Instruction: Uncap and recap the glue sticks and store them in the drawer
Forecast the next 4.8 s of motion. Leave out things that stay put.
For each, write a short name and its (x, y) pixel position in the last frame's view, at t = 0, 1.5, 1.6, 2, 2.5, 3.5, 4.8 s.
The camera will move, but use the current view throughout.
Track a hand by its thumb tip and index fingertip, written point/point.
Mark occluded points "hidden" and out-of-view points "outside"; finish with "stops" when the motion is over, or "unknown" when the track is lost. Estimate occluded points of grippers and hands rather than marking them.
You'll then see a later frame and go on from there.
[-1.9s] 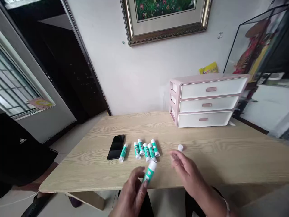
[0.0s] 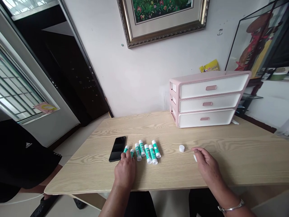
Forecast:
green and white glue stick: (138, 152) (135, 155) (141, 161) (162, 200) (150, 205) (137, 153) hidden
white glue stick cap: (196, 157) (192, 152) (192, 153) (192, 153) (192, 153) (192, 153) (189, 146)
white glue stick cap: hidden (136, 148) (143, 154) (166, 158) (205, 165) hidden (194, 148)
left hand: (132, 157)/(129, 153) (135, 160)/(135, 154) (140, 169)/(139, 162) (165, 210)/(164, 194) (148, 198)/(149, 188) (136, 156)/(135, 152) (143, 149)/(143, 149)
right hand: (195, 150)/(192, 151) (193, 151)/(192, 148) (190, 154)/(185, 152) (164, 181)/(161, 186) (200, 158)/(194, 157) (195, 150)/(192, 151) (193, 149)/(190, 145)

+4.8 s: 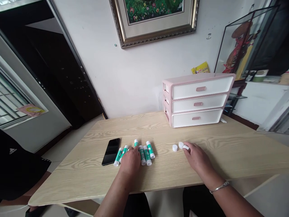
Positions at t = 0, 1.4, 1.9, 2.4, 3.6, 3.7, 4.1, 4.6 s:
green and white glue stick: (136, 145) (136, 163) (149, 203) hidden (132, 156) stops
green and white glue stick: (142, 155) (142, 155) (142, 155) (142, 155) (142, 155) (142, 155) (143, 154) (147, 163)
white glue stick cap: (136, 141) (140, 158) (161, 162) (194, 166) (197, 150) (193, 149) (183, 149) (183, 150)
left hand: (137, 151)/(138, 150) (136, 168)/(135, 168) (158, 208)/(157, 195) unknown
right hand: (185, 147)/(183, 144) (163, 167)/(159, 166) (153, 184)/(151, 190) (190, 160)/(184, 159) (191, 148)/(193, 144) (188, 150)/(190, 145) (182, 151)/(179, 146) (176, 157)/(172, 156)

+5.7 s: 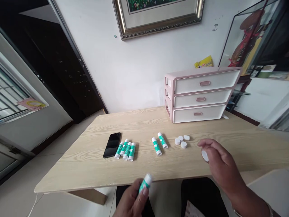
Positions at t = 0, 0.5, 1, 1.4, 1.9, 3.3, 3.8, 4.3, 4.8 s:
green and white glue stick: (145, 185) (140, 152) (139, 148) (139, 147) (138, 148) (136, 153) stops
green and white glue stick: (156, 146) (156, 146) (156, 146) (156, 146) (156, 146) (149, 153) (157, 180) (159, 196) (153, 171)
white glue stick cap: hidden (189, 165) (187, 161) (200, 139) (192, 141) stops
white glue stick cap: hidden hidden hidden hidden hidden (145, 148) (162, 171) (181, 162) (200, 152)
left hand: (148, 185)/(148, 185) (141, 152)/(139, 153) (137, 149)/(137, 148) (142, 151)/(141, 150) (144, 153)/(145, 156) (152, 154)/(155, 159) (162, 183)/(163, 174) (168, 203)/(172, 194) unknown

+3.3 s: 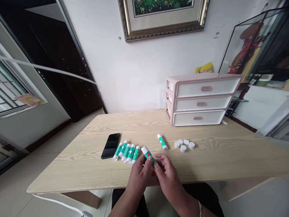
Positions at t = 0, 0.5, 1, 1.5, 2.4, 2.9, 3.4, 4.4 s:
green and white glue stick: (149, 156) (156, 183) (158, 200) (152, 174) (146, 151) (145, 150) (139, 153) (139, 153)
green and white glue stick: (162, 142) (162, 142) (162, 142) (162, 142) (162, 142) (162, 142) (158, 143) (159, 194)
white glue stick cap: (144, 149) (162, 174) (181, 165) (200, 156) (197, 144) stops
left hand: (152, 156)/(154, 162) (161, 187)/(162, 177) (167, 207)/(171, 198) unknown
right hand: (155, 162)/(153, 157) (156, 169)/(154, 168) (160, 183)/(153, 187) (197, 148)/(191, 148) (196, 145)/(193, 140) (172, 146)/(169, 142) (161, 146)/(159, 141) (165, 172)/(158, 172)

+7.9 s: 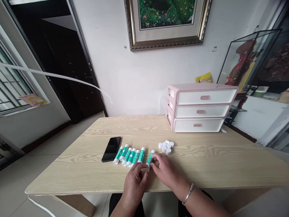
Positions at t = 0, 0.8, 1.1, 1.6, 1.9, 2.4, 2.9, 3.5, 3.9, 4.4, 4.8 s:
left hand: (149, 169)/(150, 168) (131, 156)/(133, 184) (122, 161)/(130, 194) (118, 153)/(129, 189) (114, 147)/(126, 181) (98, 153)/(118, 187) (98, 155)/(117, 188) (150, 158)/(148, 159) (152, 157)/(149, 157) (153, 158)/(152, 158) (152, 161)/(152, 157)
right hand: (154, 163)/(151, 159) (164, 147)/(167, 171) (172, 153)/(176, 185) (179, 146)/(178, 179) (180, 137)/(178, 168) (196, 135)/(190, 172) (201, 136)/(192, 171) (170, 145)/(172, 152) (169, 152)/(170, 149) stops

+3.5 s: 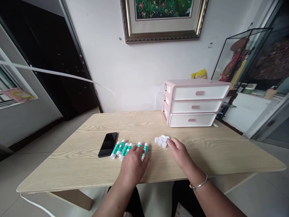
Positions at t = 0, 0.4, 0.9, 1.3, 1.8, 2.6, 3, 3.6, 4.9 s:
green and white glue stick: (145, 150) (147, 149) (150, 149) (148, 152) (145, 153) (146, 156) stops
white glue stick cap: (164, 145) (164, 144) (164, 145) (164, 145) (164, 145) (165, 146) (159, 146) (149, 148) (149, 151)
left hand: (147, 152)/(145, 153) (149, 151)/(146, 151) (149, 152)/(148, 152) (149, 155)/(148, 151) (149, 155)/(149, 149) (149, 159)/(149, 153) (149, 158)/(150, 153) (151, 160)/(152, 152) (152, 159)/(153, 155)
right hand: (166, 139)/(168, 146) (165, 146)/(165, 143) (164, 147)/(164, 142) (164, 147)/(164, 143) (163, 146)/(164, 141) (165, 147)/(164, 145) (160, 146)/(160, 143) (152, 150)/(151, 146) (151, 154)/(149, 150)

